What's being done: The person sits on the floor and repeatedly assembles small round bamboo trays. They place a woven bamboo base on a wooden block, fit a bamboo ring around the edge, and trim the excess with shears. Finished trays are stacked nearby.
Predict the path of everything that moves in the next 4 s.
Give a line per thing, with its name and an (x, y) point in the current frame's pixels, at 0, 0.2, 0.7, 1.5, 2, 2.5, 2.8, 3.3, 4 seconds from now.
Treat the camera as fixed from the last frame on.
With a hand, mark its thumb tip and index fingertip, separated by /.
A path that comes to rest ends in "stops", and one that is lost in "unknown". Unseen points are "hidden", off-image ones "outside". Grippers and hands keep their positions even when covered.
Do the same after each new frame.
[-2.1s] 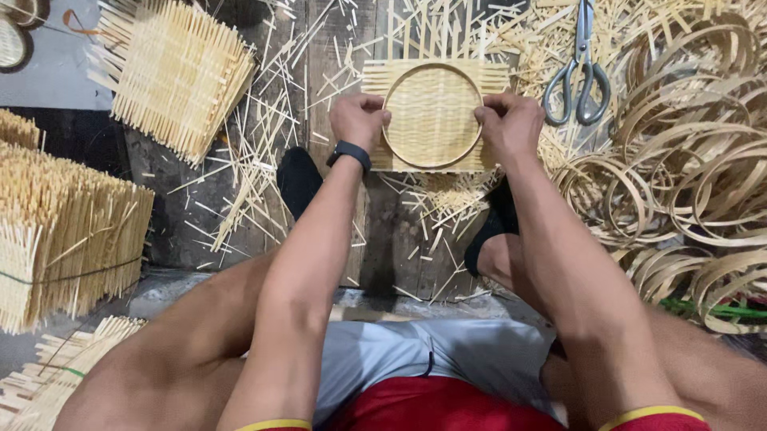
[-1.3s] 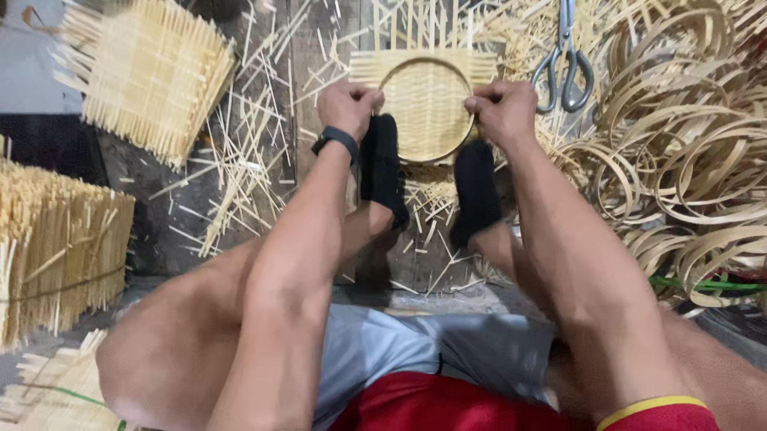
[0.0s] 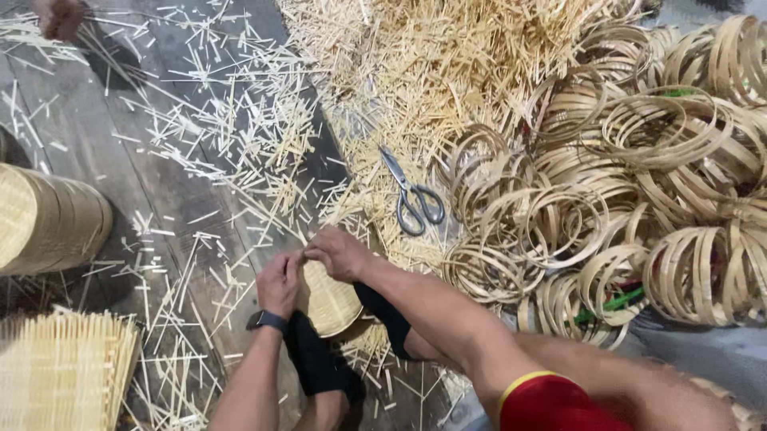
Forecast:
metal shears: (410, 194) (410, 194) (410, 199) (414, 212) (390, 256) stops
round wooden block: hidden hidden (337, 294) (315, 294) (318, 287) (327, 286) (326, 287) (324, 292) (325, 294)
woven bamboo base: (328, 296) (326, 292) (330, 275) (305, 289) (308, 280) (319, 280) (320, 283) (322, 287) (323, 290)
thin bamboo ring: (328, 296) (326, 292) (329, 275) (311, 293) (314, 287) (324, 285) (324, 287) stops
left hand: (296, 255)/(296, 254) (295, 253)/(294, 257) (324, 277)/(309, 262) (345, 303)/(294, 276) (339, 306)/(296, 274) (337, 312)/(315, 267) (328, 319)/(322, 270) (354, 302)/(303, 274) (354, 308)/(292, 284)
right hand: (308, 252)/(309, 248) (309, 246)/(312, 248) (401, 205)/(405, 197) (407, 246)/(414, 233) (387, 274)/(401, 248) (394, 257)/(404, 242) (400, 261)/(415, 246) (398, 266)/(411, 245) (399, 260)/(408, 241)

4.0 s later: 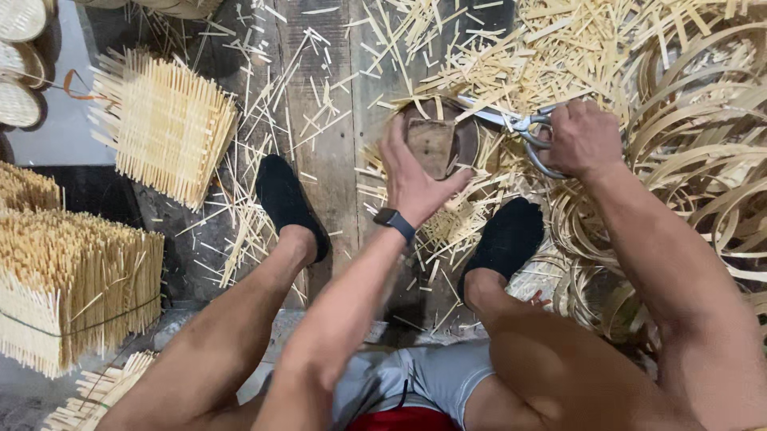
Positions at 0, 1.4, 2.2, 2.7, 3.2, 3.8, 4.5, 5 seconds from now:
metal shears: (520, 125) (502, 127) (517, 128) (534, 128) (590, 80) stops
round wooden block: (435, 144) (438, 149) (444, 154) (445, 148) (448, 159) (454, 161) stops
woven bamboo base: (435, 139) (436, 147) (442, 153) (443, 149) (447, 158) (452, 161) (446, 155) (437, 141)
thin bamboo ring: (435, 141) (436, 148) (442, 153) (443, 149) (447, 158) (452, 161) (446, 155) (437, 141)
left hand: (459, 175)/(404, 115) (457, 178)/(426, 113) (445, 197)/(473, 137) (443, 191)/(464, 124) (437, 117)/(433, 111) (411, 140)/(407, 145) (421, 183)/(420, 177) (423, 173)/(417, 153)
right hand: (536, 140)/(562, 122) (524, 142)/(550, 127) (530, 146)/(560, 138) (545, 141)/(560, 150) (519, 140)/(535, 118) (494, 161)/(501, 170) (489, 171)/(489, 177) (486, 169)/(490, 161)

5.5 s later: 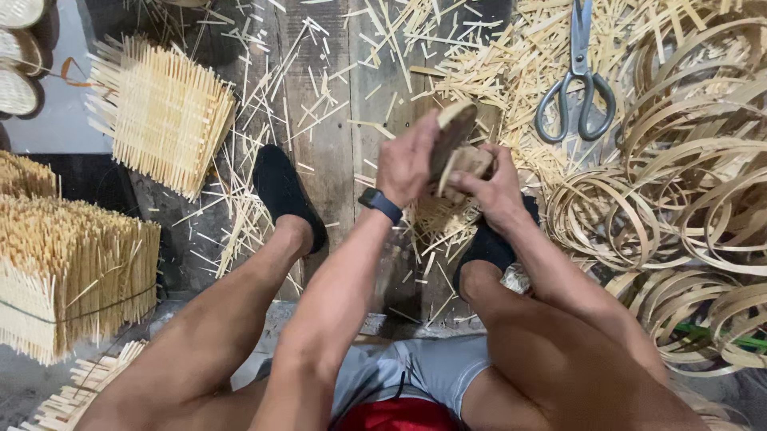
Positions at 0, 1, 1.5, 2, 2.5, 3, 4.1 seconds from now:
metal shears: (579, 74) (579, 74) (578, 71) (539, 134) (512, 142) (584, 63) (567, 54)
round wooden block: (465, 170) (463, 157) (425, 131) stops
woven bamboo base: (447, 136) (366, 154) (404, 159) (418, 176) (416, 194) (424, 155) outside
thin bamboo ring: (447, 136) (367, 154) (404, 159) (418, 176) (416, 194) (424, 155) outside
left hand: (419, 123)/(425, 121) (332, 114)/(345, 126) (372, 111)/(375, 125) (412, 101)/(397, 135) (422, 96)/(410, 142) (411, 81)/(412, 97) outside
right hand: (456, 181)/(478, 153) (511, 161)/(514, 141) (554, 121)/(600, 95) (550, 160)/(578, 138) (547, 161)/(569, 136) (546, 115)/(586, 105) (483, 199)/(484, 194)

